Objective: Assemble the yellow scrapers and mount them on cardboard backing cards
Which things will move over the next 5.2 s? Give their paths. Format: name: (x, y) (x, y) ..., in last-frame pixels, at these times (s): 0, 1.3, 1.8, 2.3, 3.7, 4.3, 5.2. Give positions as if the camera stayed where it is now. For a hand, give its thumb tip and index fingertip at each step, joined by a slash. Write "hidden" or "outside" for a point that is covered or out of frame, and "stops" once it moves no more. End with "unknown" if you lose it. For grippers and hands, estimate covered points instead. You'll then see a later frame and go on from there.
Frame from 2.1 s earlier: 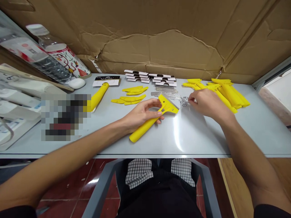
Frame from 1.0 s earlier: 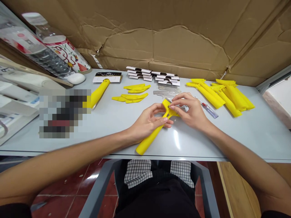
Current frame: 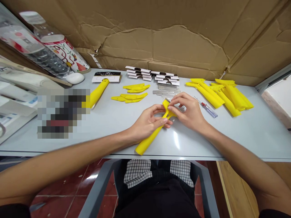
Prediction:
yellow scraper: (156, 130) (155, 119) (156, 121) stops
clear-handled screwdriver: (206, 108) (205, 106) (197, 98) (185, 106) (185, 104) (185, 104) (183, 101)
left hand: (171, 118)/(169, 112) (165, 109)/(163, 101) (166, 110)/(164, 103) (167, 112)/(165, 104) stops
right hand: (169, 107)/(169, 108) (202, 106)/(203, 102) (198, 103)/(197, 102) (186, 108)/(181, 108) (185, 106)/(180, 105) (184, 106)/(180, 105) (184, 103)/(182, 102)

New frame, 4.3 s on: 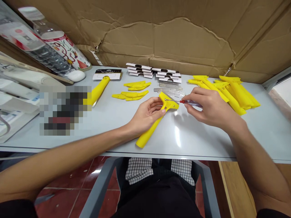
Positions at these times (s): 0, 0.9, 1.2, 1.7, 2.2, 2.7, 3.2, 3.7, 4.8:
right hand: (186, 104)/(181, 103) (186, 101)/(184, 100) (188, 100)/(184, 104) (187, 101)/(185, 107) (195, 102)/(186, 106) (191, 101)/(184, 100) (195, 100)/(186, 103) (187, 102)/(186, 101) (189, 102)/(183, 104)

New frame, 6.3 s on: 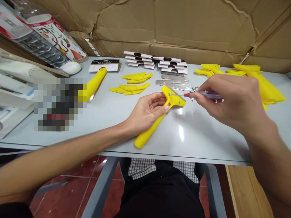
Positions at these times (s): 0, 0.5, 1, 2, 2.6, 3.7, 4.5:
clear-handled screwdriver: (195, 95) (193, 97) (194, 92) (192, 90) (193, 95) (188, 94) (194, 96)
right hand: (194, 93)/(201, 98) (196, 95)/(196, 98) (193, 96)/(194, 94) (201, 86)/(195, 87) (192, 95)/(191, 93) (195, 94)/(187, 99) (192, 97)/(191, 96)

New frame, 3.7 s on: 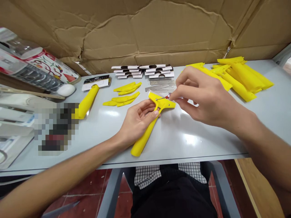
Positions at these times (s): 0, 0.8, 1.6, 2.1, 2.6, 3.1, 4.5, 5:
right hand: (177, 96)/(172, 101) (175, 99)/(174, 98) (173, 96)/(178, 94) (173, 97)/(178, 93) (173, 99)/(178, 94) (171, 101)/(182, 100) (173, 98)/(179, 96) (172, 98)/(179, 94)

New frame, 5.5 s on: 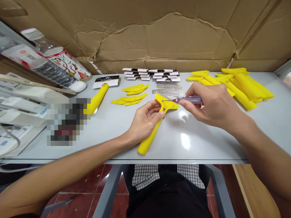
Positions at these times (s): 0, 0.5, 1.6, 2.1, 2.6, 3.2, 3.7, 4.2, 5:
yellow scraper: (157, 123) (157, 123) (157, 123) (157, 123) (157, 123) (157, 126) (157, 125) (156, 121) (157, 117)
clear-handled screwdriver: (182, 100) (182, 99) (182, 101) (183, 100) (183, 100) (185, 99) (188, 102) (197, 97) (211, 102)
left hand: (166, 112)/(164, 104) (166, 112)/(165, 105) (166, 112)/(165, 105) (166, 112)/(164, 104) (166, 112)/(164, 103) (167, 113)/(166, 105) (166, 113)/(164, 104) (166, 111)/(163, 107) (163, 105)/(159, 101)
right hand: (180, 103)/(185, 98) (182, 102)/(183, 97) (184, 105)/(182, 101) (184, 103)/(183, 99) (181, 103)/(184, 97) (184, 101)/(185, 100) (185, 104)/(180, 100) (193, 103)/(190, 102) (206, 104)/(207, 104)

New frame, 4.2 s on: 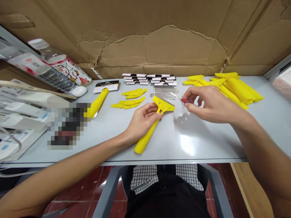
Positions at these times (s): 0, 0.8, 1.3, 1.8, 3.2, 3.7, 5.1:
yellow scraper: (154, 124) (155, 119) (155, 119) (155, 120) (142, 102) (146, 103) (140, 93)
clear-handled screwdriver: (185, 101) (204, 105) (206, 107) (205, 110) stops
black and white backing card: hidden hidden hidden hidden (174, 92) (174, 96) (168, 113)
left hand: (163, 113)/(161, 109) (161, 108)/(157, 104) (161, 109)/(158, 105) (161, 108)/(158, 105) (143, 92)/(141, 88) (144, 95)/(144, 90) (135, 87)/(129, 84)
right hand: (188, 105)/(185, 105) (201, 107)/(203, 107) (202, 107)/(202, 104) (189, 87)/(190, 87) (187, 89)/(185, 89) (187, 93)/(185, 91) (177, 104)/(176, 99)

